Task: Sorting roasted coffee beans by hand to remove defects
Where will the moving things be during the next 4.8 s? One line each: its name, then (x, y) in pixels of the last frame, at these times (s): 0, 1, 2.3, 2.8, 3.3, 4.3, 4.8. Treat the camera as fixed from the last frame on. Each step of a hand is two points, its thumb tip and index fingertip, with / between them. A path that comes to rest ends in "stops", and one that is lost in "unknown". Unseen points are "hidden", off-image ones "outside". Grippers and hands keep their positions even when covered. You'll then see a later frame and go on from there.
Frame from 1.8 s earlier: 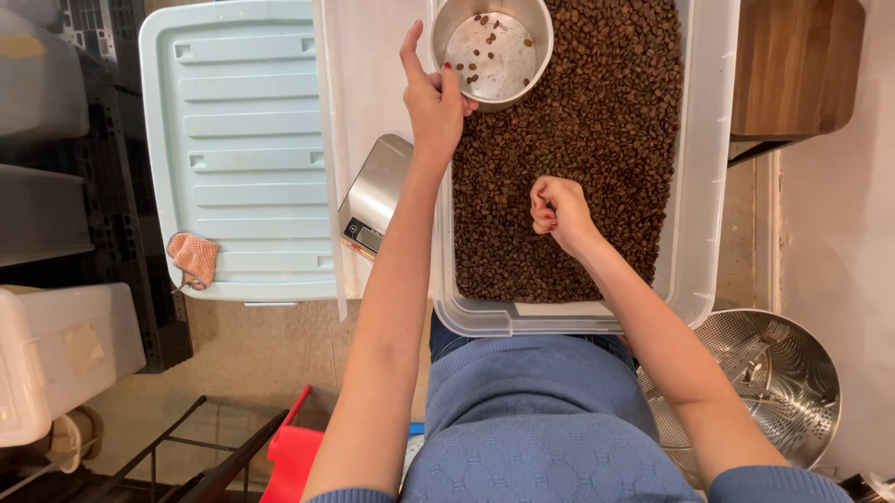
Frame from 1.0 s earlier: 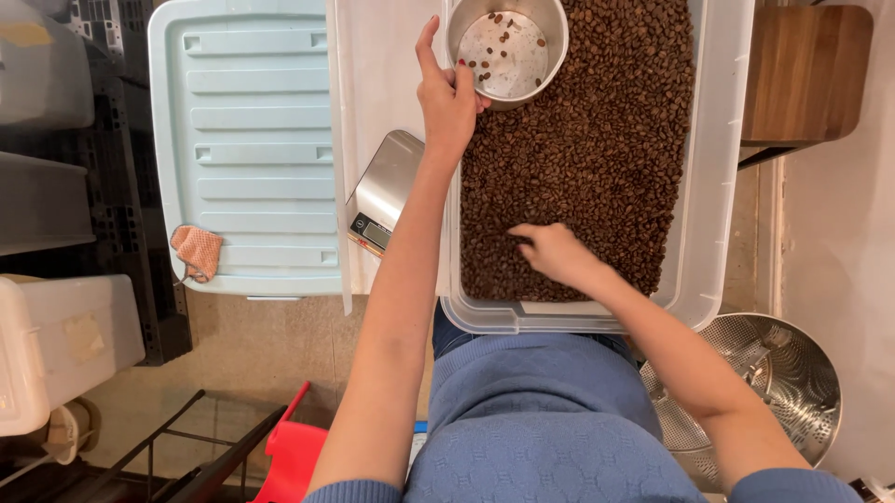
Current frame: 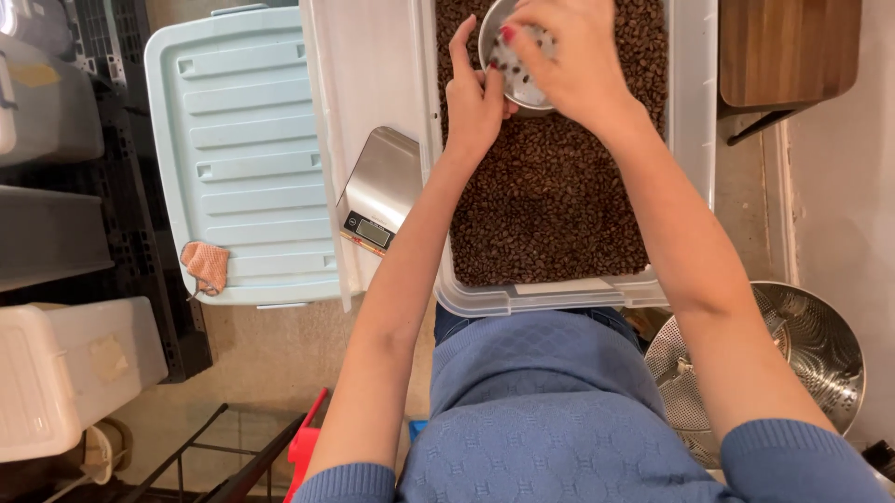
round metal tin: (523, 59) (587, 41) stops
left hand: (491, 75)/(475, 22) (544, 54)/(511, 32) (527, 169)/(549, 167) (510, 153)/(528, 141) (489, 147)/(471, 128) (488, 151)/(482, 151) (497, 145)/(486, 156)
right hand: (514, 26)/(507, 33) (537, 248)/(530, 230) (568, 192)/(555, 173) (603, 171)/(580, 156) (570, 169)/(555, 165) (604, 59)/(594, 82) (535, 155)/(530, 142)

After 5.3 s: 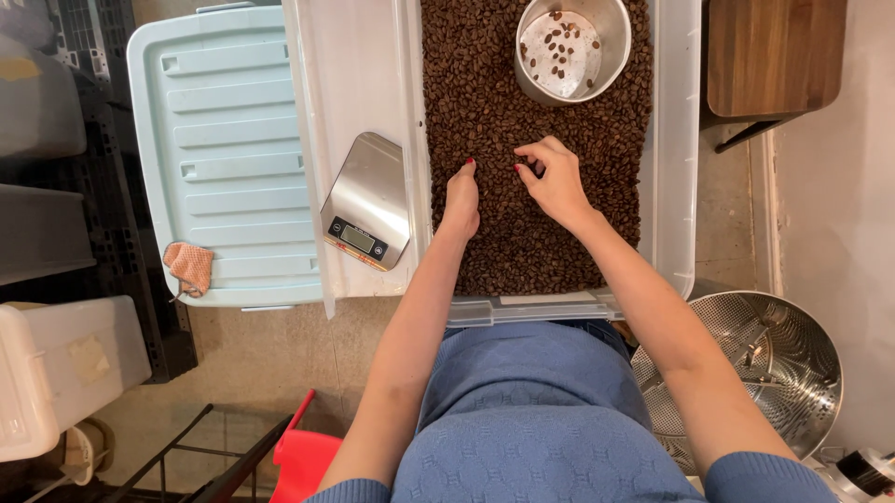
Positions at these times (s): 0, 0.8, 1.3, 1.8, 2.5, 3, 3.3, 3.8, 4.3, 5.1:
left hand: (481, 152)/(474, 160) (477, 162)/(464, 172) (480, 158)/(468, 168) (478, 159)/(474, 162) (483, 156)/(475, 161) (485, 155)/(478, 159) (478, 162)/(473, 165) (480, 164)/(470, 169) (480, 165)/(471, 170) (473, 170)/(472, 169)
right hand: (520, 165)/(516, 151) (458, 256)/(434, 250) unknown

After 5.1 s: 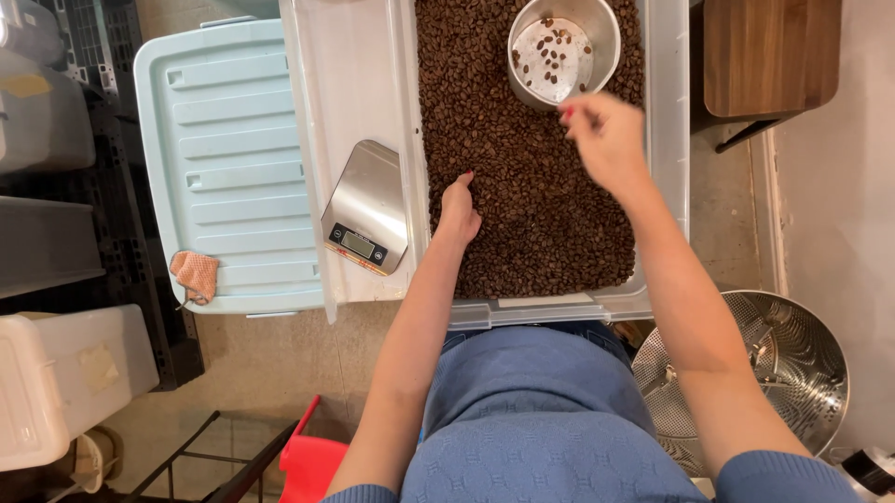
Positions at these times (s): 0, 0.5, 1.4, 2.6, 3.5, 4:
left hand: (468, 176)/(467, 176) (475, 164)/(467, 175) (480, 180)/(474, 183) (487, 183)/(481, 193) (488, 179)/(491, 186) (491, 181)/(495, 188)
right hand: (573, 114)/(554, 110) (516, 187)/(509, 177) (614, 157)/(614, 160) (599, 147)/(600, 143) (529, 189)/(519, 181) (547, 176)/(539, 179)

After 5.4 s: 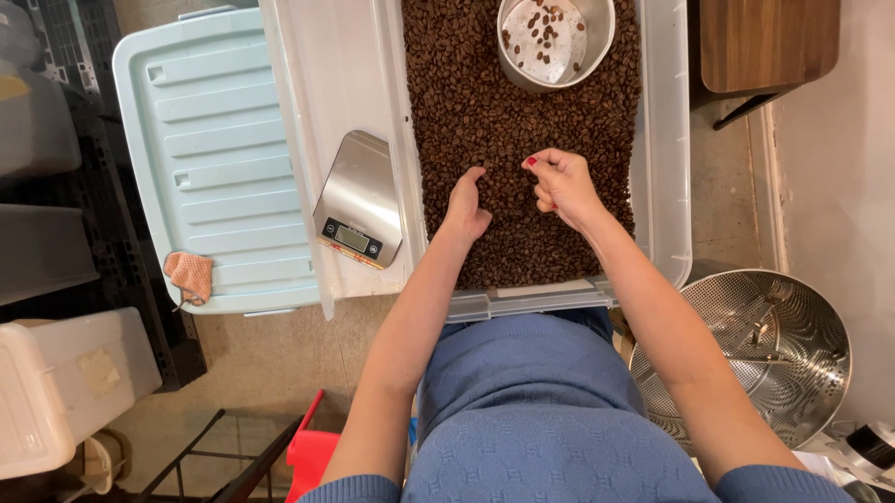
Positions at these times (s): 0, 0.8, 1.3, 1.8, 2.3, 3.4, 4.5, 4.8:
left hand: (487, 165)/(490, 173) (488, 167)/(492, 173) (485, 170)/(490, 175) (471, 137)/(472, 118) (482, 112)/(458, 136) (490, 144)/(495, 157) (478, 165)/(475, 156) (465, 162)/(464, 152)
right hand: (529, 163)/(524, 166) (535, 190)/(523, 181) (519, 186)/(516, 180) (544, 47)/(537, 4) (582, 142)/(593, 147) (549, 143)/(542, 137) (505, 106)/(504, 90) (500, 102)/(499, 88)

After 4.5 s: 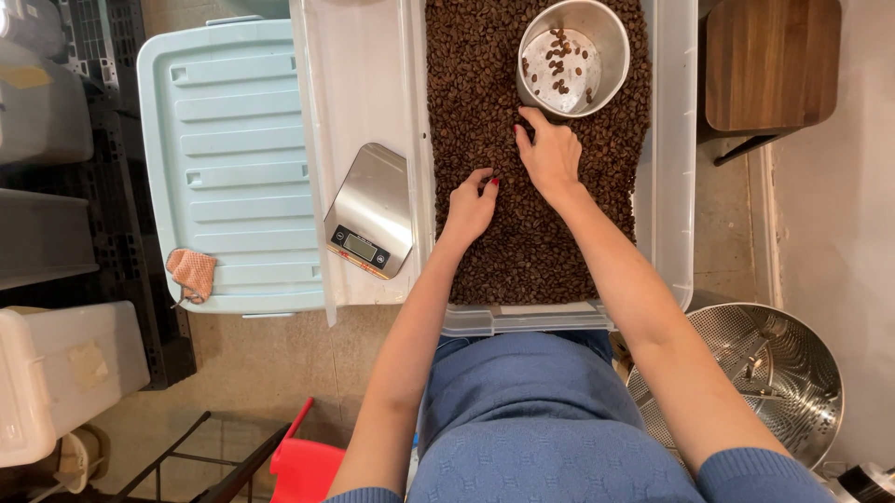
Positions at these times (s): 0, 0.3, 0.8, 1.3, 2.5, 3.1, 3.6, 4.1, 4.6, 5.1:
right hand: (521, 125)/(522, 110) (517, 121)/(516, 108) (509, 115)/(509, 113) (538, 133)/(518, 139) (537, 149)/(536, 139) (540, 147)/(534, 136) (556, 144)/(546, 147) (531, 146)/(525, 141) (535, 149)/(535, 146) (562, 152)/(549, 155)

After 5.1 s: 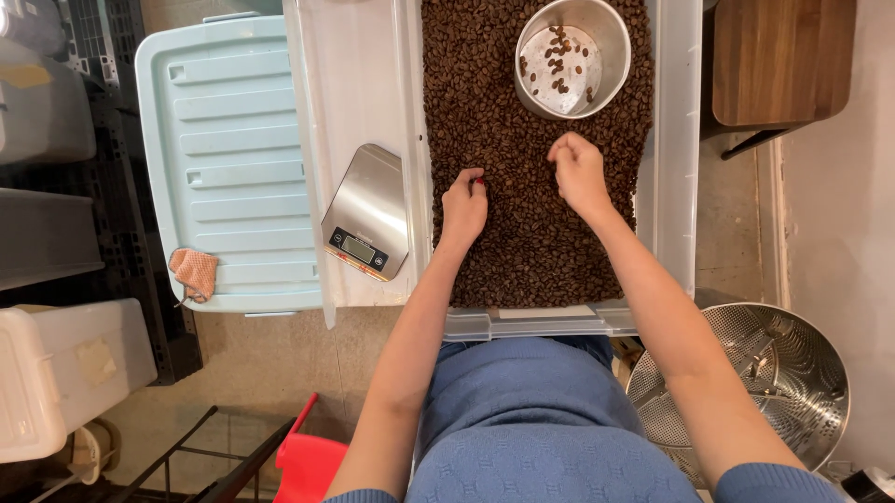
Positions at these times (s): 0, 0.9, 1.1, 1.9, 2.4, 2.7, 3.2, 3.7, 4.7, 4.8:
left hand: (476, 187)/(482, 177) (478, 185)/(483, 174) (481, 181)/(486, 170) (482, 180)/(488, 169) (483, 179)/(496, 165) stops
right hand: (561, 154)/(548, 158) (547, 149)/(536, 153) (558, 153)/(554, 161) (531, 165)/(523, 162) (539, 174)/(523, 173) (517, 181)/(506, 174) (515, 178)/(511, 180) (549, 172)/(535, 179) (521, 182)/(514, 177) (527, 176)/(521, 178)

